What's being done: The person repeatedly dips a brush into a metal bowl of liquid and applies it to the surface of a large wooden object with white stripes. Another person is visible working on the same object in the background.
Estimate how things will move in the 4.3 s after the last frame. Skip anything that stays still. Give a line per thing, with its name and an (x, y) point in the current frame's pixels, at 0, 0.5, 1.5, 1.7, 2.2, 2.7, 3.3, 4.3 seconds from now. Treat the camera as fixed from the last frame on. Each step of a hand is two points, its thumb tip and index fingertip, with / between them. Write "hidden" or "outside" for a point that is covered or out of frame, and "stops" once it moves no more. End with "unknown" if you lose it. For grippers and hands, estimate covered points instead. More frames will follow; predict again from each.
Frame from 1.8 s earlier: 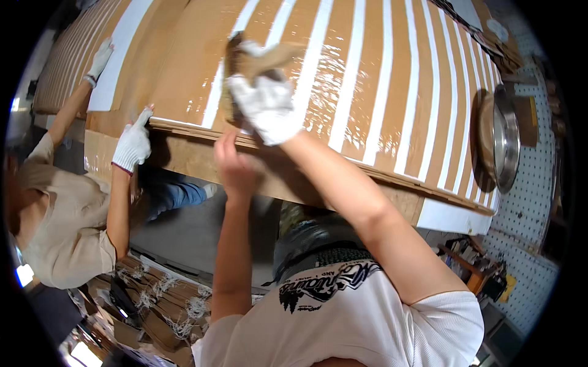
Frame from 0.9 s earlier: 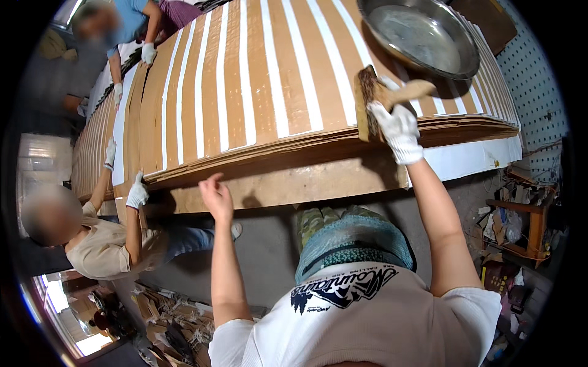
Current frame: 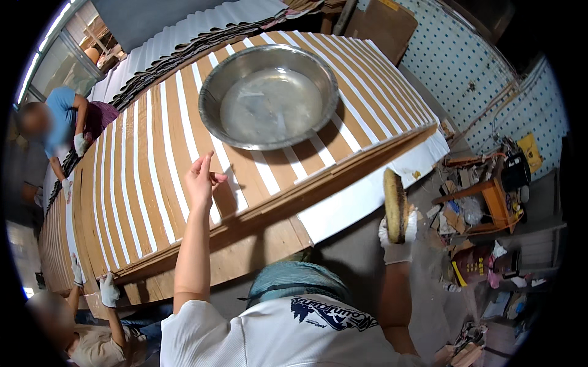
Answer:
wide wooden-handled brush: (397, 204) (345, 94) (354, 54) (333, 66) (339, 66) (240, 92) (177, 167) (154, 145)
large metal bowl: (268, 97) (273, 97) (309, 89) (305, 81) stops
left hand: (205, 155)/(213, 153) (199, 121)/(211, 116) (243, 123)/(237, 128) (252, 147)/(243, 149) (234, 227)/(227, 223) (199, 254)/(189, 240) (196, 258)/(193, 242) (201, 269)/(199, 249)
right hand: (416, 207)/(405, 201) (367, 85)/(348, 84) (362, 39)/(349, 45) (330, 59)/(339, 64) (339, 51)/(338, 51) (242, 73)/(241, 74) (182, 167)/(184, 155) (157, 140)/(153, 137)

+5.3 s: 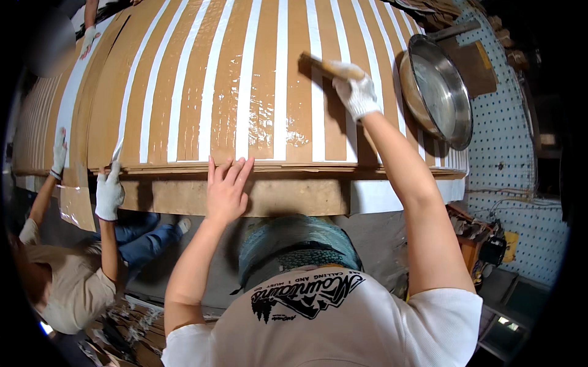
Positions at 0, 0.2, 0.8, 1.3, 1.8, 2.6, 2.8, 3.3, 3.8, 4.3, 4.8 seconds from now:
wide wooden-handled brush: (326, 67) (310, 145) (313, 81) outside outside (354, 133) (362, 153) (323, 150) (299, 164) (308, 20) outside
left hand: (240, 191)/(251, 158) (238, 194)/(245, 161) (259, 192)/(272, 164) (263, 206)/(267, 189) (259, 218)/(253, 198) (261, 188)/(266, 165) (259, 190)/(266, 165) (259, 200)/(266, 170) (237, 162)/(211, 166) (249, 174)/(216, 171) (228, 204)/(206, 184)
right hand: (337, 76)/(330, 65) (318, 137)/(311, 130) (324, 91)/(337, 83) outside (309, 2)/outside (360, 133)/(361, 128) (367, 153)/(366, 148) (335, 145)/(335, 139) (316, 149)/(307, 140) (319, 29)/(329, 16) outside

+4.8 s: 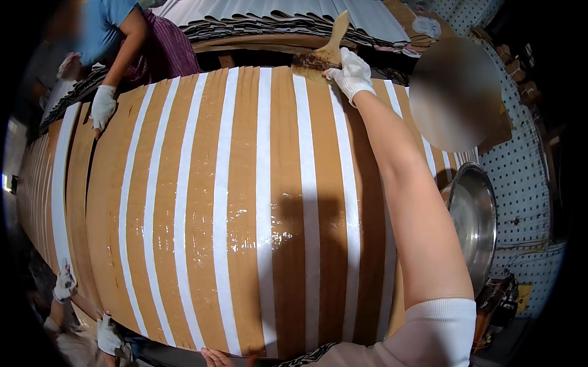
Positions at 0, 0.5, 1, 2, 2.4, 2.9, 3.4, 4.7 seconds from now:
wide wooden-handled brush: (320, 59) (266, 55) (211, 55) (188, 109) (355, 135) (162, 201) (391, 239) (204, 301)
left hand: (234, 356)/(211, 347) (241, 357)/(215, 348) (245, 354)/(222, 347) (259, 350)/(214, 343) (257, 348)/(214, 342) (257, 344)/(215, 339) (254, 341)/(214, 337) (195, 349)/(182, 339)
right hand: (328, 69)/(345, 56) (277, 62)/(280, 42) (206, 60)/(220, 56) (188, 120)/(205, 116) (348, 140)/(360, 140) (170, 211)/(192, 203) (377, 243)/(397, 241) (211, 318)/(226, 315)

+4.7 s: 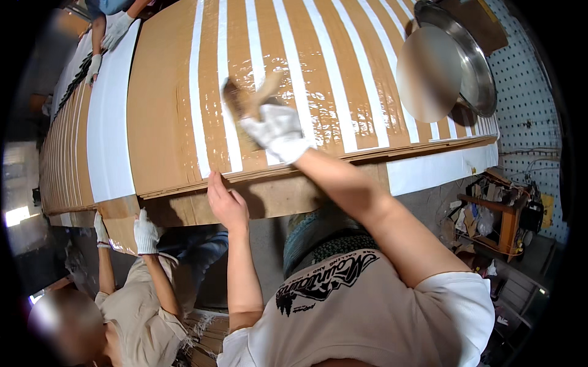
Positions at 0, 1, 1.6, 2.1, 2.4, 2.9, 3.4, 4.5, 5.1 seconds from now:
wide wooden-handled brush: (243, 103) (480, 231) (488, 257) (519, 174) (512, 123) (509, 124) (511, 113) (488, 96) (491, 115)
large metal bowl: (467, 62) (467, 62) (445, 53) (479, 82) (498, 109) (510, 117) (503, 103) (493, 94) (493, 94)
left hand: (230, 192)/(217, 172) (425, 161)/(418, 143) (422, 67)/(415, 72) (461, 112)/(457, 110) (486, 145)/(484, 145) (504, 150)/(497, 143) (499, 128)/(495, 126) (499, 138)/(494, 140) (504, 145)/(500, 145)
right hand: (249, 124)/(263, 120) (471, 244)/(480, 239) (491, 269)/(488, 257) (525, 174)/(519, 165) (520, 122)/(511, 117) (514, 123)/(508, 120) (516, 113)/(511, 111) (489, 97)/(488, 96) (493, 107)/(491, 111)

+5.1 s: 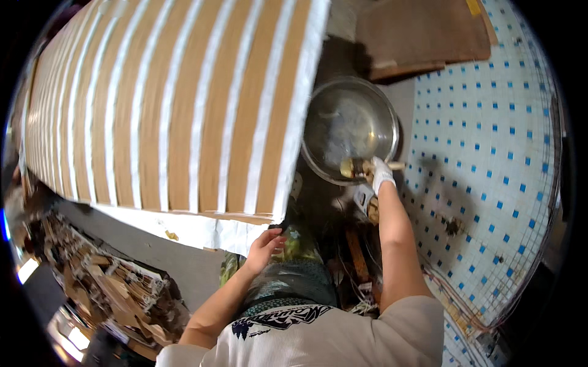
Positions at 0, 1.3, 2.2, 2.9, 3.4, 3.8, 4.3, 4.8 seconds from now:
wide wooden-handled brush: (361, 169) (49, 118) (37, 142) (58, 46) (65, 30) (43, 167) (39, 157) (46, 158)
left hand: (279, 237)/(281, 231) (120, 286)/(119, 279) (51, 189)/(46, 178) (59, 189)/(56, 182) (58, 191)/(57, 184) (57, 187)/(54, 177) (47, 177)/(43, 167) (47, 173)/(45, 165)
right hand: (373, 156)/(369, 162) (43, 106)/(44, 109) (33, 143)/(36, 131) (58, 52)/(62, 41) (66, 31)/(68, 23) (44, 163)/(42, 157) (41, 158)/(37, 151) (47, 159)/(44, 150)

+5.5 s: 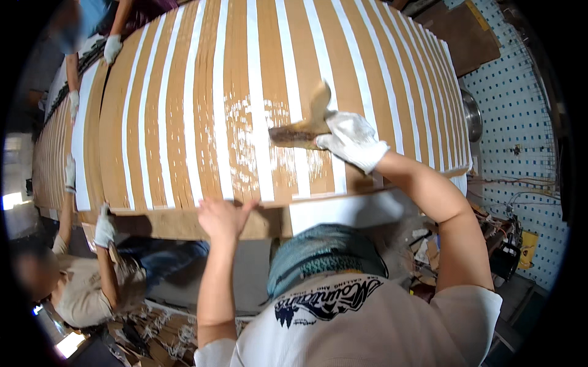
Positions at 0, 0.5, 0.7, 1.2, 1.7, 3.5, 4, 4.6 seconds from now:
wide wooden-handled brush: (303, 130) outside outside (328, 111) (355, 142) (340, 28) (401, 154) (400, 147)
left hand: (258, 201)/(216, 205) (259, 219)/(205, 212) (260, 223)/(204, 216) (251, 206)/(207, 207) (257, 198)/(223, 211) (254, 214)/(199, 210) (253, 197)/(221, 209) (252, 194)/(216, 209)
right hand: (323, 140)/(324, 120) outside outside (343, 101)/(332, 95) (369, 138)/(359, 127) (342, 26)/(341, 21) (406, 148)/(399, 144) (407, 152)/(403, 143)

